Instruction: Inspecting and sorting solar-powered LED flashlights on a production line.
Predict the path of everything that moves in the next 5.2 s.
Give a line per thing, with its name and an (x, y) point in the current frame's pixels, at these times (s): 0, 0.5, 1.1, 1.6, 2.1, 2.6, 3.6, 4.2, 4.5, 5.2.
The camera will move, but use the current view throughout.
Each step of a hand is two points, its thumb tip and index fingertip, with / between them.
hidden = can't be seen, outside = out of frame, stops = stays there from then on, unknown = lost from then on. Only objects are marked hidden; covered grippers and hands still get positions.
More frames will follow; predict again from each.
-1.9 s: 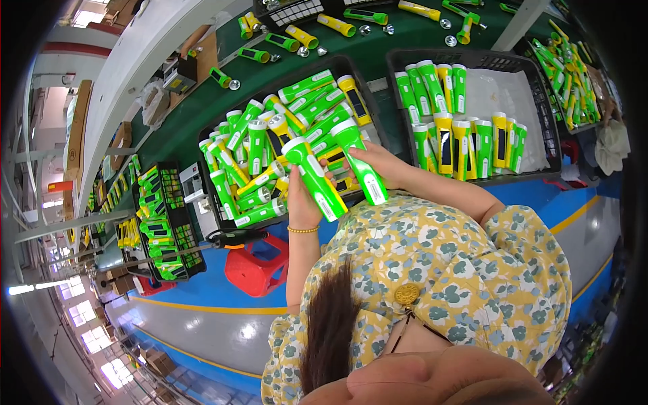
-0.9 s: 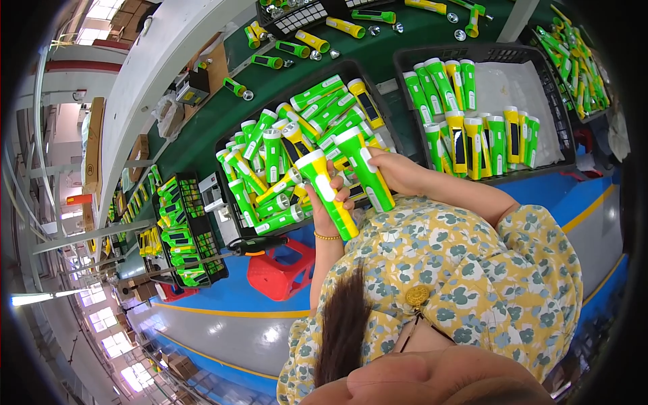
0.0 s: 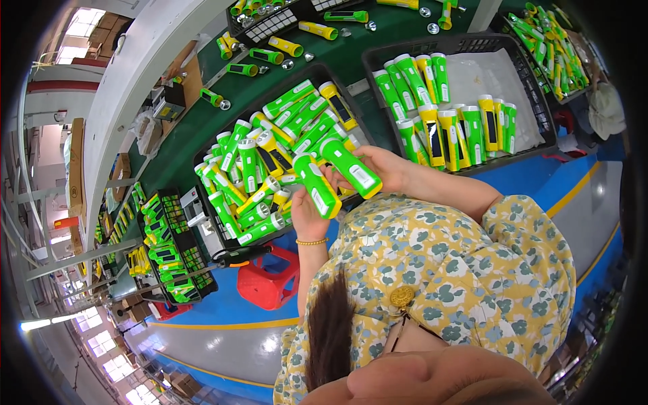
green and yellow solar flashlight: (316, 185) (301, 192) (319, 180) (319, 178) (320, 180) (312, 185) (328, 209) (322, 191) (322, 200) (313, 208)
green and yellow solar flashlight: (349, 167) (354, 157) (351, 162) (353, 157) (360, 154) (471, 125) (466, 134) stops
left hand: (302, 187)/(313, 166) (284, 188)/(304, 169) (324, 195)/(300, 170) (318, 187)/(306, 167) (320, 188)/(309, 168) (313, 189)/(305, 170) (356, 222)/(321, 183) (353, 194)/(299, 176) (323, 190)/(302, 178) (328, 211)/(292, 190)
right hand: (350, 152)/(337, 160) (358, 143)/(340, 155) (358, 143)/(336, 154) (360, 137)/(337, 147) (357, 159)/(349, 142) (460, 111)/(471, 104) (351, 215)/(314, 178) (329, 185)/(312, 180) (324, 189)/(307, 185) (329, 221)/(308, 206)

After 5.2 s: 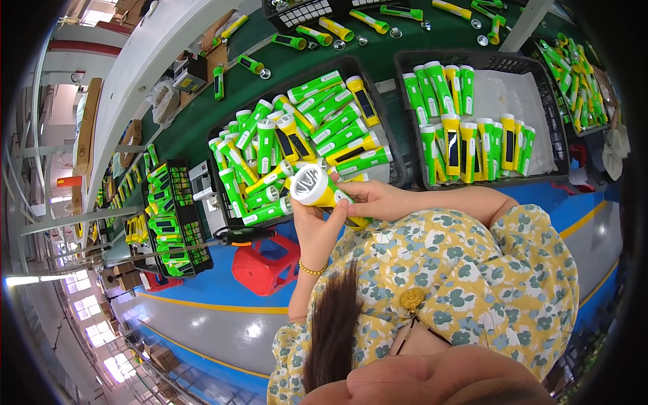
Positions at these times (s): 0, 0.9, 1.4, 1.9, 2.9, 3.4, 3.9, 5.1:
green and yellow solar flashlight: (329, 196) (339, 179) (337, 178) (357, 177) (385, 154) (416, 91) (423, 88) (429, 89)
left hand: (345, 202)/(311, 175) (324, 172)/(323, 156) (352, 183)/(327, 158) (347, 182)/(326, 157) (361, 163)/(348, 137) (327, 189)/(325, 176) (331, 176)/(323, 167) (354, 163)/(346, 155)
right hand: (344, 211)/(324, 193) (343, 183)/(328, 178) (345, 181)/(329, 174) (348, 185)/(333, 168) (366, 170)/(357, 146) (407, 96)/(420, 85) (409, 102)/(411, 84) (358, 176)/(355, 141)

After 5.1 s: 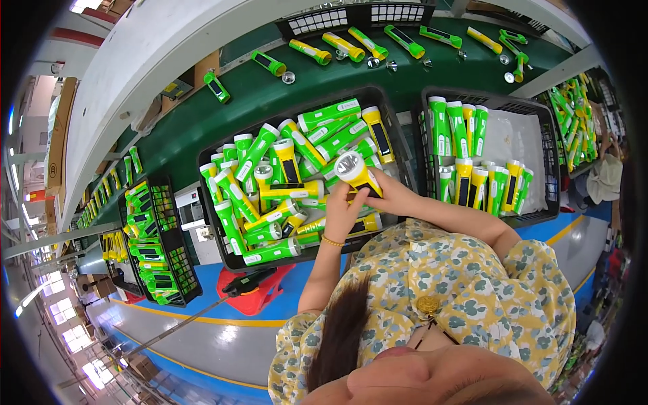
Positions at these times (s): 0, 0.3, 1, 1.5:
green and yellow solar flashlight: (359, 178) (387, 175) (381, 185) (388, 188)
green and yellow solar flashlight: (292, 190) (296, 190) (328, 196) (339, 197)
left hand: (361, 190)/(353, 181) (308, 199)/(307, 182) (343, 206)/(330, 189) (327, 194)/(331, 180)
right hand: (364, 203)/(362, 167) (382, 180)/(382, 163) (383, 160)/(368, 168) (379, 166)/(372, 175)

